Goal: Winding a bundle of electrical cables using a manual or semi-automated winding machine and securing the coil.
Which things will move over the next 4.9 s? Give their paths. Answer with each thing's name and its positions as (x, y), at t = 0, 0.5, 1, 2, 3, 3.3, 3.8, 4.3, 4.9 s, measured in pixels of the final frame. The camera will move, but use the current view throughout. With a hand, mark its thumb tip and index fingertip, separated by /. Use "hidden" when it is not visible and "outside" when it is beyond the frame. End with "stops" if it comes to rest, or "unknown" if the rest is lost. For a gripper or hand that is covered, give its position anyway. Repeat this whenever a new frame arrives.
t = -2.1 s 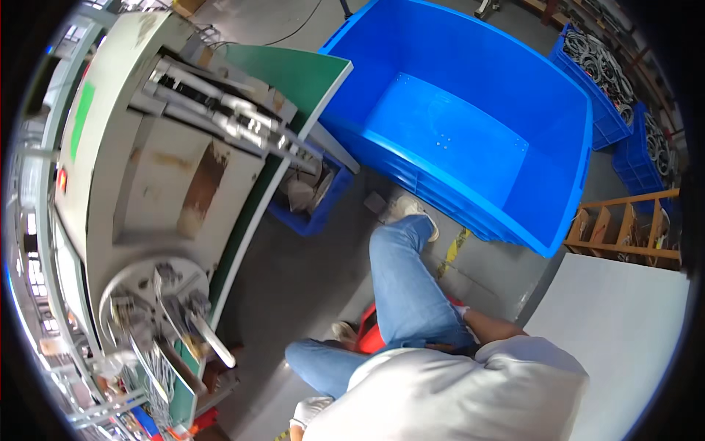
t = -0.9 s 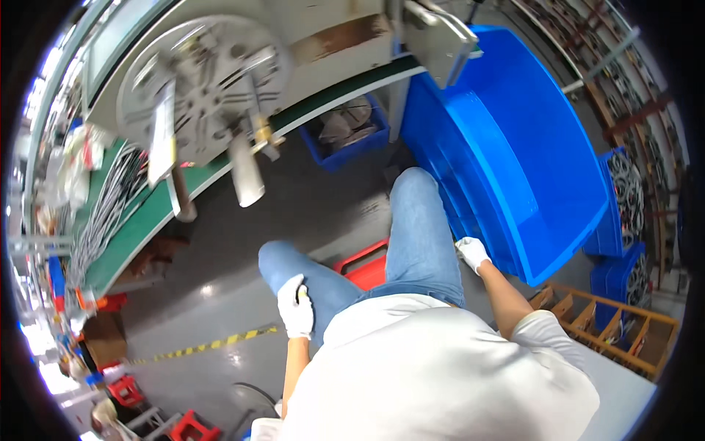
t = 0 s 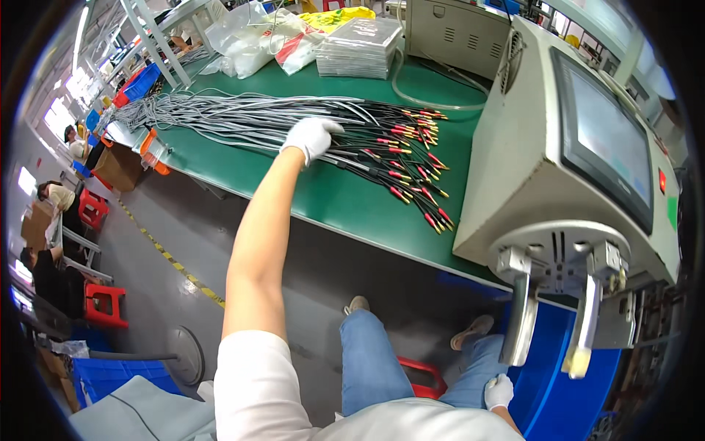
grey braided cable with red and black plugs: hidden hidden (286, 130) (251, 88) (583, 339) (624, 374) (578, 396) (584, 274) (508, 250)
left hand: (327, 138)/(338, 123) (340, 114)/(327, 126) (323, 123)/(320, 126) (294, 39)/(295, 52) (588, 340)/(590, 327) (619, 369)/(629, 360) (561, 401)/(576, 398) (597, 267)/(603, 249) (476, 258)/(473, 252)
right hand: (495, 381)/(496, 384) (501, 380)/(502, 382) (495, 366)/(497, 369) (491, 359)/(490, 363) (609, 372)/(600, 375) (621, 385)/(613, 387) (621, 369)/(610, 371) (592, 319)/(609, 295) (589, 271)/(598, 268)

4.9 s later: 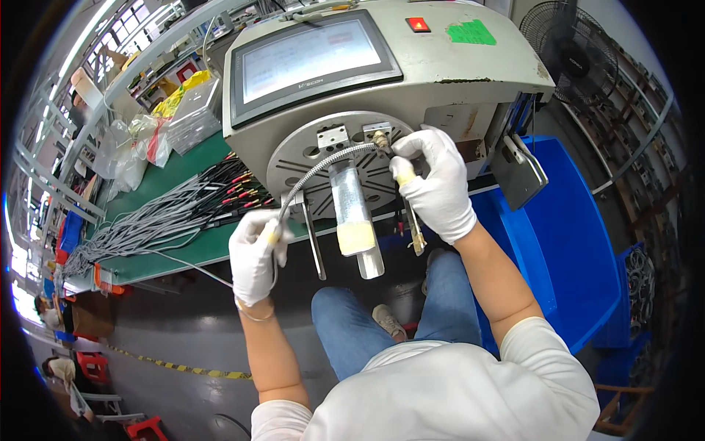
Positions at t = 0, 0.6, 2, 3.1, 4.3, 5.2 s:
grey braided cable with red and black plugs: (289, 201) (298, 223) (362, 204) (352, 204) (485, 265) (561, 268)
left hand: (276, 221)/(281, 218) (270, 257)/(272, 254) (285, 282)/(287, 279) (326, 238)/(303, 200) (469, 268)/(469, 256) (558, 238)/(550, 254)
right hand: (404, 160)/(408, 152) (465, 188)/(460, 181) unknown

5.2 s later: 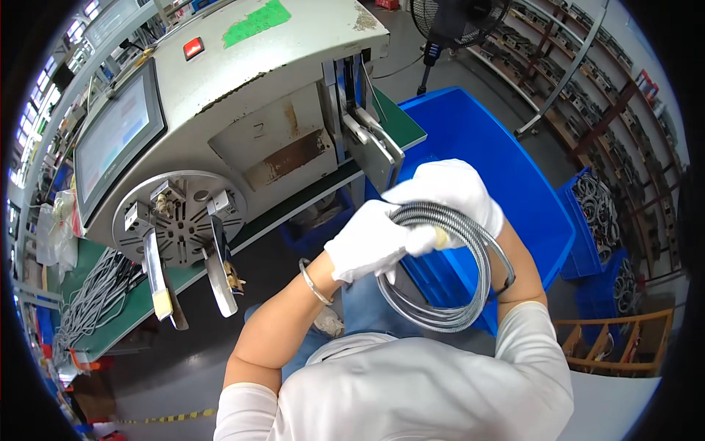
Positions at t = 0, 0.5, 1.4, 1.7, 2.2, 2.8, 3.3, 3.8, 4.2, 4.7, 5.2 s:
grey braided cable with red and black plugs: (436, 265) (469, 234) (379, 98) (376, 116) (415, 249) (362, 278) (364, 296) (358, 285) (372, 285) (502, 214) (395, 88)
left hand: (428, 225)/(424, 246) (407, 207)/(392, 169) (348, 106)/(345, 113) (345, 122)/(344, 117) (395, 284)/(385, 231) (343, 302)/(355, 246) (357, 319)/(348, 323) (352, 287)/(344, 303) (385, 284)/(371, 282) (430, 341)/(436, 324) (390, 125)/(389, 133)
right hand: (408, 245)/(394, 195) (439, 137)/(432, 152) (373, 89)/(375, 89) (390, 100)/(384, 98) (431, 198)/(422, 190) (379, 274)/(381, 265) (381, 310)/(390, 298) (361, 266)/(384, 296) (380, 291)/(358, 271) (538, 198)/(527, 186) (420, 95)/(411, 106)

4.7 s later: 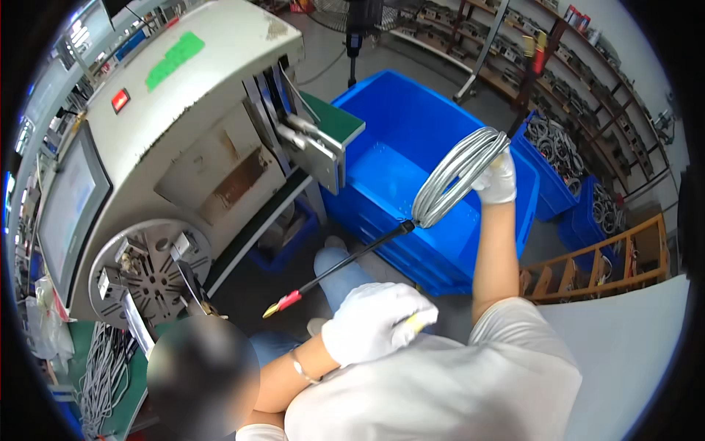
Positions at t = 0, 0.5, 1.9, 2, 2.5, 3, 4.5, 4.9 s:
grey braided cable with red and black plugs: (458, 176) (321, 91) (354, 152) (392, 211) (350, 295) (333, 309) (437, 185) (431, 192)
left hand: (426, 318)/(427, 300) (324, 124)/(325, 131) (344, 210)/(325, 211) (377, 286)/(335, 232) (340, 323)/(327, 317) (330, 326)/(315, 329) (153, 380)/(143, 381) (128, 359)/(130, 363)
right hand: (489, 150)/(476, 143) (346, 87)/(340, 100) (397, 143)/(388, 149) (437, 192)/(424, 196) (375, 265)/(365, 288) (344, 312)/(332, 296) (427, 174)/(429, 176) (418, 155)/(421, 149)

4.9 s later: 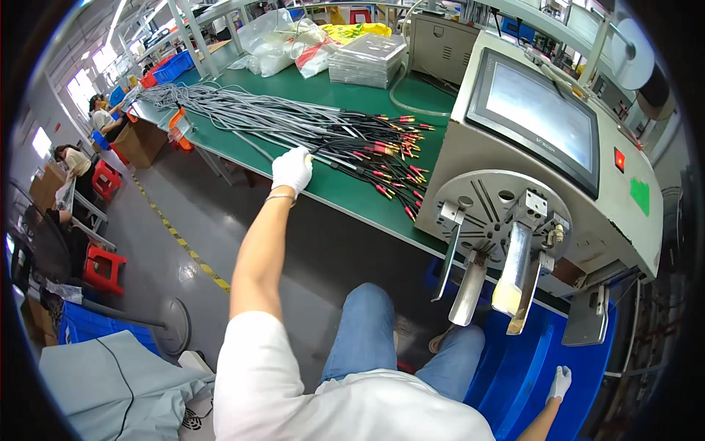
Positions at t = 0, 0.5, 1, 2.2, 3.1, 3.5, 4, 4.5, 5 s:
grey braided cable with red and black plugs: (270, 154) (427, 84) (503, 230) (478, 219) (499, 226) (498, 231) (426, 224) (440, 212) (475, 230)
left hand: (312, 156)/(306, 157) (424, 109)/(429, 96) (516, 276)/(526, 273) (422, 230)/(433, 219) (433, 221)/(443, 210) (446, 223)/(455, 211) (351, 226)/(359, 217) (351, 221)/(360, 212) (354, 245)/(360, 238)
right hand: (562, 368)/(566, 368) (621, 344)/(623, 332) (631, 346)/(632, 329) (535, 259)/(549, 259) (544, 248)/(556, 242) (546, 245)/(553, 242) (554, 252)/(560, 244) (595, 316)/(595, 309) (599, 330)/(598, 324)

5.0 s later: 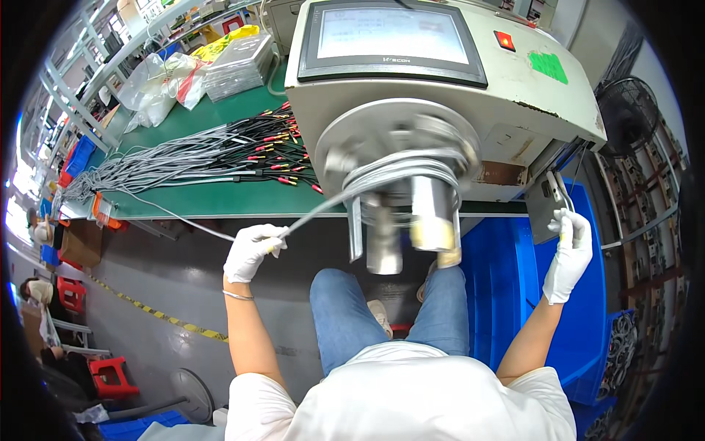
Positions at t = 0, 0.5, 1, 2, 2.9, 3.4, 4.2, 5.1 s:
grey braided cable with red and black plugs: (386, 176) (394, 193) (398, 203) (401, 203) (394, 206) (379, 211) (391, 334) (429, 311)
left hand: (281, 242)/(285, 234) (284, 254)/(290, 246) (295, 256)/(298, 252) (381, 232)/(362, 204) (355, 228)/(358, 217) (344, 232)/(351, 228) (366, 307)/(359, 309) (413, 322)/(410, 315)
right hand: (566, 217)/(562, 212) (565, 220)/(559, 216) (565, 220)/(560, 215) (434, 239)/(473, 137) (498, 188)/(494, 180) (413, 242)/(411, 230) (428, 340)/(435, 302) (432, 321)/(438, 304)

